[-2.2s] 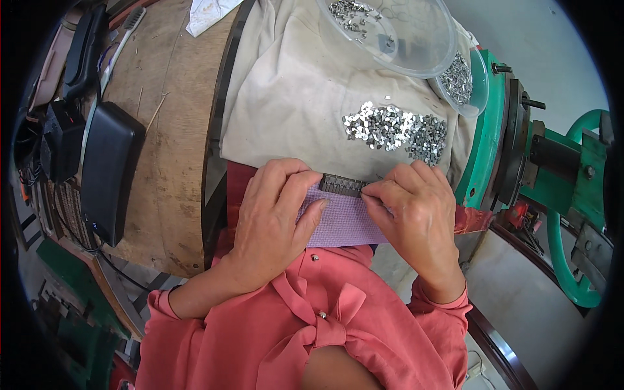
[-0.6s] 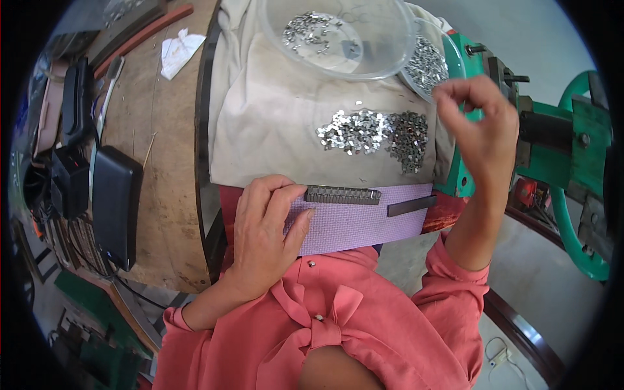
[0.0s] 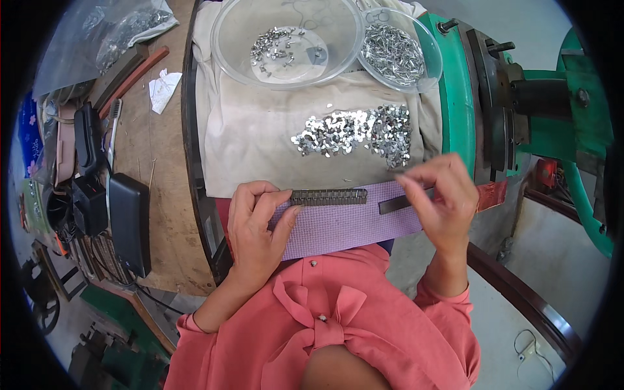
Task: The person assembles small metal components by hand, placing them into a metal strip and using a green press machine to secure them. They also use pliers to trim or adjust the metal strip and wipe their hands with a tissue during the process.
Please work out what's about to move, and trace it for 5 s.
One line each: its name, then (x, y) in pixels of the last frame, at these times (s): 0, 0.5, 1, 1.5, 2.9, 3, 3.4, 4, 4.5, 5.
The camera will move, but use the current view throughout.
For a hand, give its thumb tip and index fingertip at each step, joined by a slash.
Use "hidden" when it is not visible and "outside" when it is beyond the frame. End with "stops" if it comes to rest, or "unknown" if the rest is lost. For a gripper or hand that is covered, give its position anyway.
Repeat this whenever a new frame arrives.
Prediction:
right hand: (402, 179)/(410, 174) (369, 195)/(375, 183) (361, 193)/(366, 185) (362, 191)/(366, 185) (400, 187)/(399, 178) (402, 197)/(402, 189) (408, 215)/(411, 201) (411, 214)/(419, 189) (408, 215)/(415, 194) (411, 212)/(418, 196)

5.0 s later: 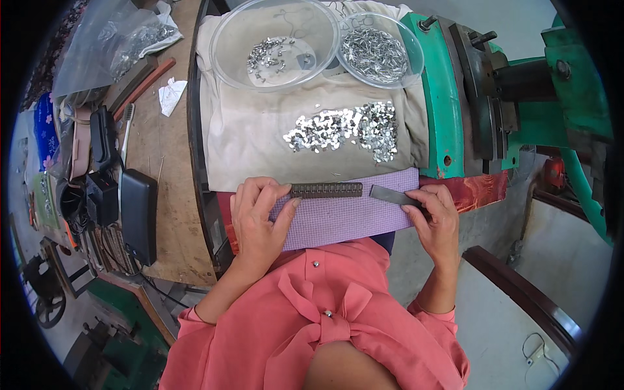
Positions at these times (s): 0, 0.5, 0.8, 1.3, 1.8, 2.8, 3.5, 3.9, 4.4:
slotted metal jig strip: (326, 190) (309, 190) (318, 185) (326, 185) (327, 197) (500, 166) (488, 123) (492, 117) (490, 113)
flat dark metal cover bar: (395, 196) (342, 193) (320, 191) (327, 193) (327, 203) (504, 166) (490, 122) (494, 116) (491, 111)
left hand: (293, 203)/(284, 190) (287, 195)/(279, 187) (287, 192)/(278, 193) (291, 198)/(282, 195) (291, 215)/(293, 197) (488, 129)/(494, 126) (471, 174)/(482, 159) (468, 162)/(490, 145) (471, 163)/(491, 147)
right hand: (405, 208)/(411, 192) (365, 204)/(367, 186) (346, 201)/(345, 181) (359, 201)/(365, 178) (357, 211)/(359, 195) (492, 188)/(507, 182) (477, 179)/(493, 171) (498, 153)/(504, 142) (495, 130)/(494, 120)

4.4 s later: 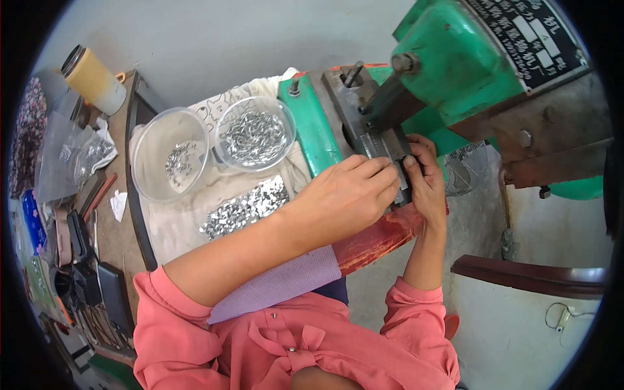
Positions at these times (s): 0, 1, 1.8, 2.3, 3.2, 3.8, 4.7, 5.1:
steel press die block: (366, 141) (388, 152) (388, 150) (387, 151) (380, 159) (377, 162) (377, 139) (376, 139)
left hand: (373, 204)/(391, 180) (225, 273)/(221, 266) (247, 265)/(244, 263) (254, 265)/(253, 260) (272, 156)/(261, 155) (370, 204)/(357, 134) (371, 161)/(353, 103) (371, 159)/(353, 102)
right hand: (403, 157)/(401, 147) (426, 146)/(423, 132) (424, 146)/(418, 135) (421, 149)/(415, 137) (438, 168)/(437, 154) (600, 202)/(598, 180) unknown

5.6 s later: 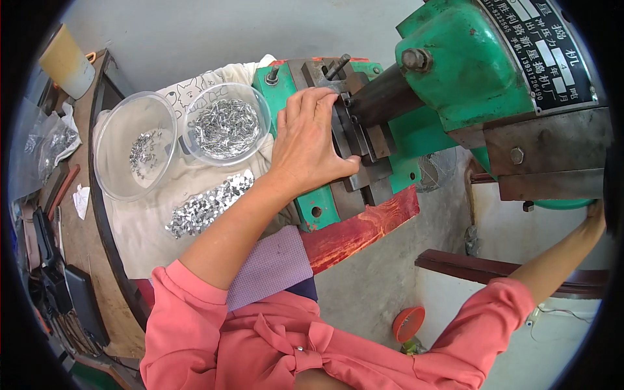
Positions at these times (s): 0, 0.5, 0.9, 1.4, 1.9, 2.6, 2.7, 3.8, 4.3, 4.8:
green press handwheel: (563, 204) (567, 205) (557, 206) (553, 197) (548, 188) (554, 177) (555, 177) hidden hidden (552, 193)
steel press die block: (352, 136) (355, 136) (353, 140) (351, 156) (345, 169) (343, 167) (343, 166) (342, 152) (339, 137) (345, 137)
left hand: (346, 157)/(334, 94) (350, 157)/(335, 96) (348, 156)/(334, 93) (346, 183)/(337, 119) (339, 198)/(334, 134) (337, 198)/(330, 134) (337, 198)/(330, 135) (336, 176)/(328, 114) (334, 154)/(323, 93) (338, 150)/(331, 89)

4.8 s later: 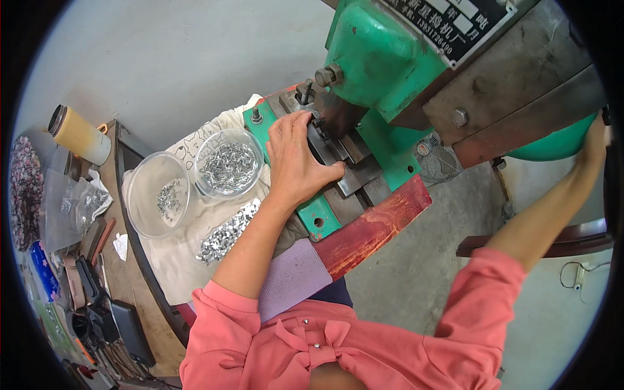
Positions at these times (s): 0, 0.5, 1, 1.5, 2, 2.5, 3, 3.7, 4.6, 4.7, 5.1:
slotted metal jig strip: (332, 147) (332, 147) (332, 147) (332, 147) (332, 147) (362, 201) (339, 282) (218, 289) (225, 282) (224, 282) (215, 287)
flat dark metal cover bar: (333, 146) (333, 146) (333, 146) (333, 146) (333, 146) (364, 199) (342, 279) (210, 287) (269, 276) (253, 283) (260, 283)
green press handwheel: (556, 140) (554, 138) (555, 129) (408, 182) stops
steel press die block: (330, 151) (328, 159) (337, 183) (341, 183) (340, 182) (330, 163) stops
left hand: (329, 164)/(305, 113) (332, 177)/(307, 126) (335, 211)/(315, 157) (342, 217)/(320, 150) (349, 219)/(325, 150) (323, 194)/(309, 161) (319, 267)/(325, 234) (233, 286)/(232, 272) (230, 292)/(224, 274) stops

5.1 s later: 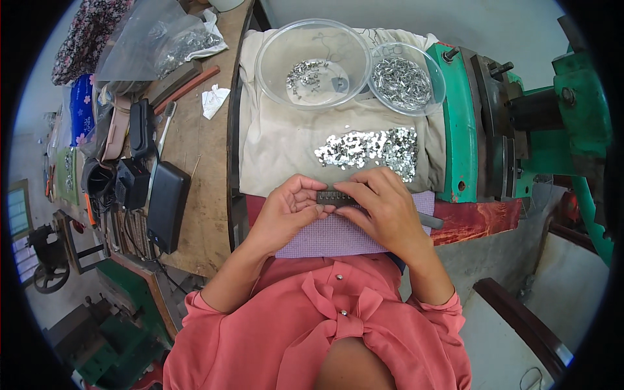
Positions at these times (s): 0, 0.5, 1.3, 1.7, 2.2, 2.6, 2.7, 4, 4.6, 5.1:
slotted metal jig strip: (340, 198) (324, 197) hidden hidden (352, 199) (347, 198) (347, 198) (299, 48) (303, 75) (334, 211)
left hand: (319, 207)/(322, 186) (321, 204)/(323, 185) (332, 207)/(334, 197) (331, 207)/(332, 199) (327, 207)/(331, 190) (324, 206)/(329, 190) (323, 206)/(329, 190) (278, 70)/(280, 57) (262, 85)/(259, 76) (305, 190)/(309, 177)
right hand: (345, 210)/(342, 186) (329, 200)/(330, 189) (334, 201)/(333, 192) (333, 201)/(331, 191) (367, 207)/(369, 191) (361, 209)/(360, 190) (362, 209)/(359, 190) (381, 206)/(385, 193) (382, 206)/(389, 191) (327, 248)/(333, 209)

